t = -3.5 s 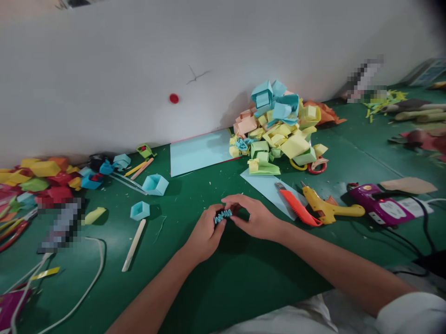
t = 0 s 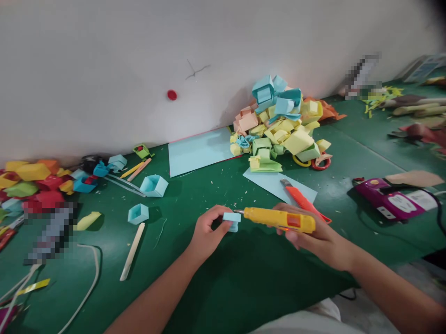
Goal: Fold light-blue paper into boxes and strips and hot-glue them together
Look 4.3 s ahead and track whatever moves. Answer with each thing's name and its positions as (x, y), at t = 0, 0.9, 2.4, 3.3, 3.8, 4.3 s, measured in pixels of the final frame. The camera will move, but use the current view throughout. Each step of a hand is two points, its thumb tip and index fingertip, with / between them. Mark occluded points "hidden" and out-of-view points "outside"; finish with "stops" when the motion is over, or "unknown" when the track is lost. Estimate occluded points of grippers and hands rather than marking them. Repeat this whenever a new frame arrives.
yellow hot glue gun: (280, 219) (267, 220) (270, 219) (272, 217) stops
right hand: (283, 231)/(273, 227) (268, 230)/(268, 232) (273, 228)/(274, 231) (274, 226)/(280, 237) (275, 225)/(283, 238) (278, 225)/(287, 241)

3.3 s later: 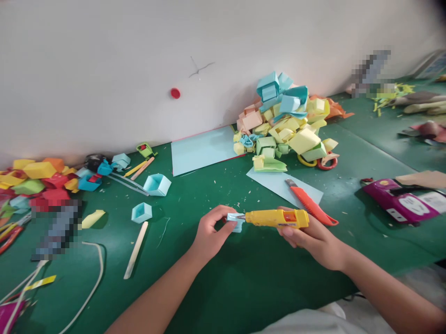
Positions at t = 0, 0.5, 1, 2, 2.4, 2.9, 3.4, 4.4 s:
light-blue accordion-folded paper strip: (236, 223) (235, 222) (236, 222) (236, 221) (236, 221) (234, 221) (213, 207) (239, 243)
yellow hot glue gun: (277, 218) (278, 218) (279, 218) (284, 220) (290, 224) (295, 218) (283, 220) (279, 204)
left hand: (237, 219)/(238, 218) (236, 218)/(238, 218) (236, 219)/(239, 218) (235, 219)/(239, 218) (234, 219)/(238, 218) (235, 218)/(237, 218) (211, 201)/(211, 199) (242, 243)/(238, 242)
right hand: (280, 227)/(285, 238) (281, 226)/(288, 240) (283, 226)/(292, 242) (287, 227)/(292, 239) (294, 235)/(292, 239) (314, 227)/(300, 211) (293, 228)/(290, 215) (244, 248)/(243, 242)

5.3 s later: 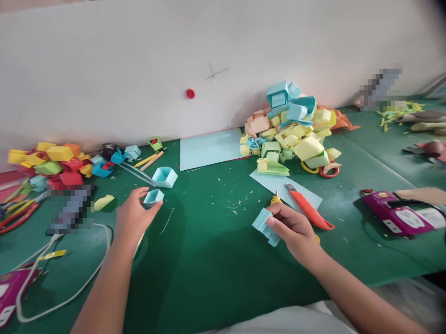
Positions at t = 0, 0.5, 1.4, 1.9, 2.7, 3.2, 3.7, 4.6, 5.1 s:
light-blue accordion-folded paper strip: (266, 226) (246, 224) (242, 230) (250, 229) (255, 228) (246, 232) (240, 240) (239, 242) (247, 243)
small light-blue paper box: (153, 198) (231, 229) (233, 231) (235, 230) (241, 229) (236, 235) (235, 240) (236, 240) (244, 245)
left hand: (161, 200)/(149, 190) (224, 238)/(232, 212) (232, 243)/(230, 219) (232, 239)/(230, 218) (234, 238)/(240, 218) (235, 246)/(239, 230) (231, 248)/(228, 247) (233, 250)/(227, 247) (241, 258)/(238, 251)
right hand: (266, 216)/(264, 223) (253, 226)/(253, 225) (244, 226)/(244, 229) (251, 238)/(243, 223) (267, 228)/(256, 213) (263, 241)/(247, 240) (245, 265)/(231, 266) (248, 264)/(233, 266) (258, 260)/(244, 261)

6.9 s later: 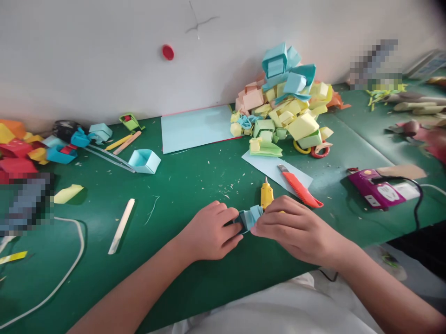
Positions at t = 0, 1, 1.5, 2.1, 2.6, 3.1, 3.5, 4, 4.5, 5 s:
light-blue accordion-folded paper strip: (254, 216) (263, 204) (264, 201) (261, 198) (261, 199) (261, 199) (255, 203) (256, 214) (251, 214) (240, 215)
small light-blue paper box: (244, 222) (248, 213) (248, 209) (247, 208) (248, 206) (254, 212) (251, 218) (248, 216) (253, 231) (241, 230)
left hand: (242, 235)/(241, 228) (248, 226)/(245, 222) (251, 221)/(248, 217) (247, 217)/(245, 213) (245, 213)/(248, 210) (229, 212)/(229, 217) (249, 223)/(244, 207) (245, 220)/(250, 215) (248, 228)/(250, 211) (239, 220)/(242, 215)
right hand: (272, 227)/(252, 232) (279, 210)/(263, 215) (279, 208)/(265, 212) (276, 208)/(261, 210) (275, 208)/(258, 210) (275, 208)/(257, 213) (261, 211)/(245, 213) (265, 220)/(257, 200) (266, 217)/(255, 195) (250, 221)/(243, 203)

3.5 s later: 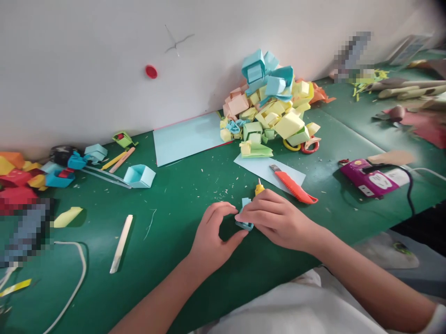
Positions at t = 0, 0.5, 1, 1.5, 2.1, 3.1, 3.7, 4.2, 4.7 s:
light-blue accordion-folded paper strip: (245, 209) (248, 219) (244, 220) (233, 222) (231, 235) (233, 229) (228, 233) stops
yellow hot glue gun: (261, 191) (261, 191) (261, 191) (261, 191) (268, 208) (297, 223) (278, 232) (279, 234) (283, 235)
small light-blue paper box: (245, 224) (241, 222) (248, 236) (235, 237) (231, 246) (229, 249) stops
left hand: (244, 228)/(238, 213) (241, 226)/(244, 220) (243, 234)/(243, 216) (233, 227)/(235, 222) (229, 233)/(237, 230) (235, 234)/(232, 233) stops
right hand: (253, 216)/(237, 220) (258, 224)/(244, 207) (259, 221)/(246, 201) (244, 226)/(233, 210) (287, 218)/(271, 200) (285, 236)/(278, 232) (268, 243)/(281, 243) (267, 245)/(287, 243) (271, 245)/(291, 244)

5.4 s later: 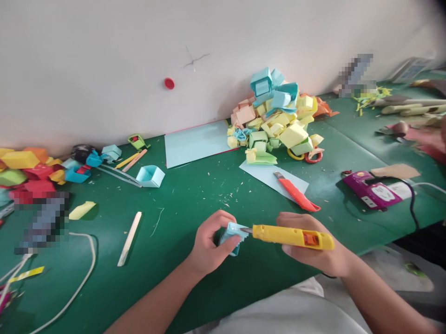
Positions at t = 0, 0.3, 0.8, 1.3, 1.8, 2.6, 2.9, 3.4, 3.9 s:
yellow hot glue gun: (293, 237) (296, 238) (296, 243) (301, 235) (302, 238) (299, 240) (304, 244) (307, 252) (300, 226)
right hand: (281, 245)/(301, 247) (284, 246)/(303, 248) (285, 254)/(293, 255) (284, 241)/(302, 247) (286, 246)/(306, 249) (286, 249)/(306, 252) (290, 254)/(310, 254) (294, 260)/(309, 261) (297, 238)/(289, 218)

